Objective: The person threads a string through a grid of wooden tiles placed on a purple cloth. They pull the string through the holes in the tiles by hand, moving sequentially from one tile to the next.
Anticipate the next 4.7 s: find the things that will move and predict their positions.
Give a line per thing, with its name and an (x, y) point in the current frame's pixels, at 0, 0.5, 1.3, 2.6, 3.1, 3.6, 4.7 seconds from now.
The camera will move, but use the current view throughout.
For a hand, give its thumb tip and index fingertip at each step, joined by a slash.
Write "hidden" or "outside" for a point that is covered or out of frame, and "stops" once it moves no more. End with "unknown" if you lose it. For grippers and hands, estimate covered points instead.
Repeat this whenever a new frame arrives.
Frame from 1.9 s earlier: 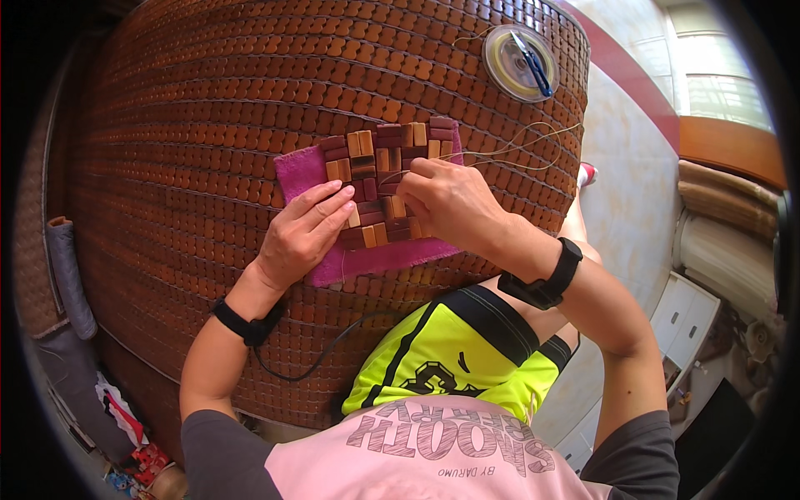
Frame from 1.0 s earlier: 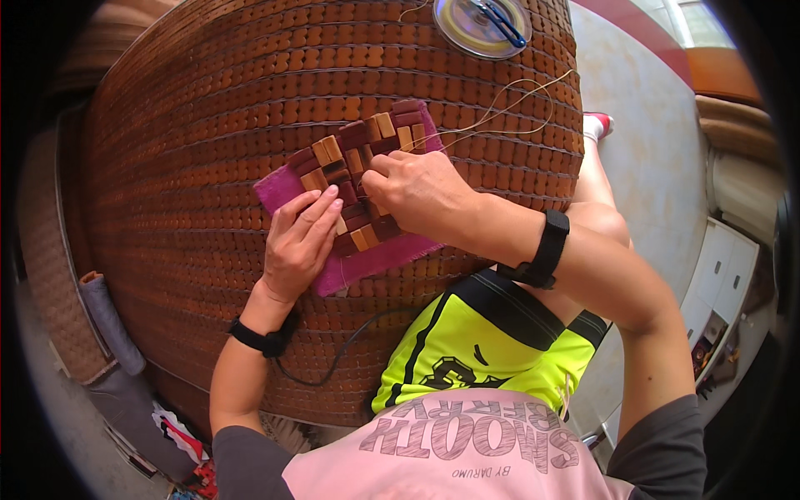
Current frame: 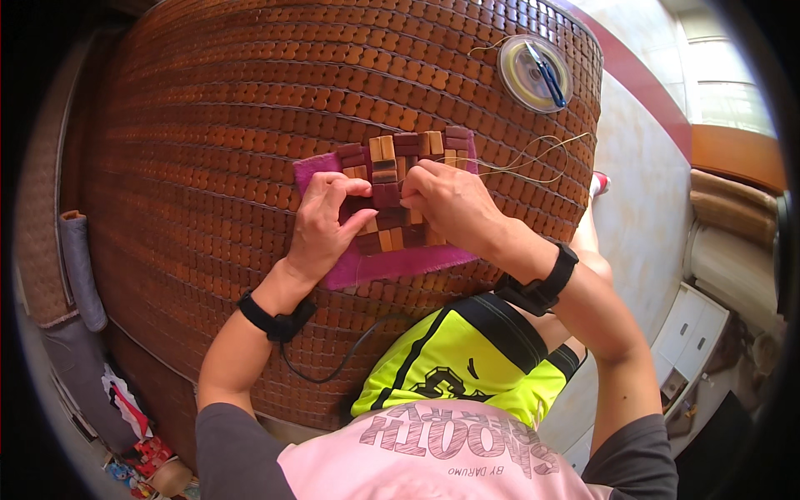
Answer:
wooden tile grid: (392, 191) (396, 191) (391, 191) (398, 158) (405, 156) (406, 189) (386, 188)
yellowish string with needle: (522, 160) (521, 166) (519, 163) (519, 162) (513, 163) (396, 215) (516, 168)
left hand: (370, 209)/(366, 185) (370, 211)/(370, 184) (372, 209)/(374, 185) (357, 196)/(348, 175) (326, 189)/(322, 179) (373, 228)/(378, 202) (331, 197)/(337, 194)
right hand: (409, 200)/(417, 193) (418, 203)/(424, 197) (407, 207)/(409, 196) (377, 202)/(378, 195) (373, 199)/(373, 190) (432, 84)/(415, 106) (408, 200)/(405, 195)

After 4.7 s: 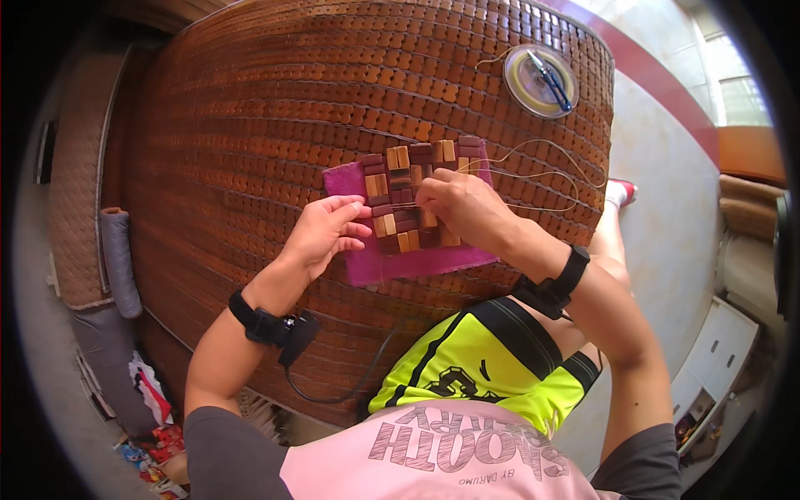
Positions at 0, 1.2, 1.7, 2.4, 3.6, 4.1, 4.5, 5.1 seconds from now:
wooden tile grid: (410, 196) (407, 195) (401, 194) (421, 169) (431, 192) (427, 188) (418, 185) (396, 184)
purple cloth: (410, 262) (410, 262) (410, 262) (410, 262) (410, 262) (426, 253) (442, 236) (436, 226)
yellowish string with needle: (531, 175) (529, 182) (529, 187) (527, 184) (585, 226) (608, 263) (585, 168) (577, 187)
left hand: (359, 203)/(365, 201) (364, 210)/(358, 203) (367, 212)/(362, 203) (354, 212)/(345, 196) (377, 242)/(386, 215) (383, 247)/(453, 222) (430, 223)/(442, 163) (421, 126)/(418, 117)
right hand: (429, 207)/(427, 202) (421, 212)/(424, 213) (420, 214)/(417, 207) (386, 222)/(379, 199) (765, 325)/(762, 319) (751, 324)/(747, 307) (769, 218)/(761, 207) (755, 221)/(745, 215)

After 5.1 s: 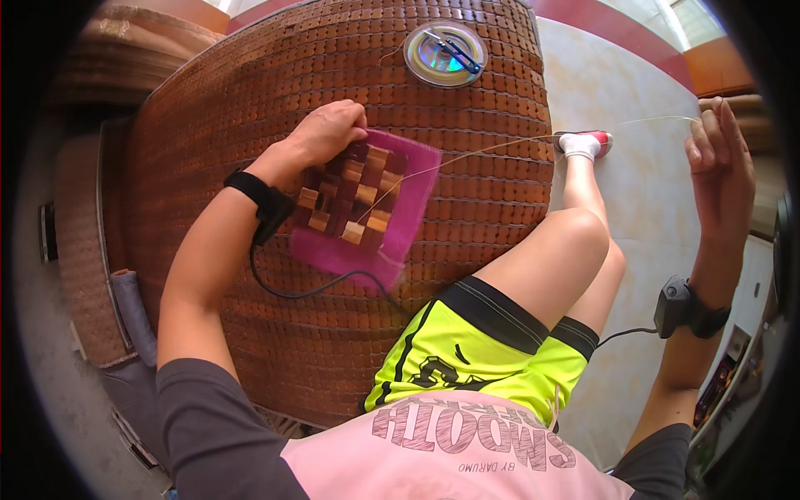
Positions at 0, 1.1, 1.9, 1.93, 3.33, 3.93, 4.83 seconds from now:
wooden tile grid: (350, 194) (331, 189) (331, 190) (331, 190) (328, 193) (341, 171) (342, 174)
purple cloth: (390, 222) (334, 139) stops
yellowish string with needle: (506, 144) (467, 95) (455, 97) (453, 95) (443, 152) (451, 171) (499, 188)
left hand: (359, 134)/(354, 126) (343, 223)/(354, 208) (350, 225)/(351, 203) (351, 225)/(350, 202) (369, 232)/(365, 209) (394, 215)/(393, 186) (391, 225)/(381, 193)
right hand: (725, 110)/(709, 107) (409, 185)/(410, 183) (392, 196)/(393, 189) (392, 197)/(392, 189) (313, 173)/(321, 169) unknown

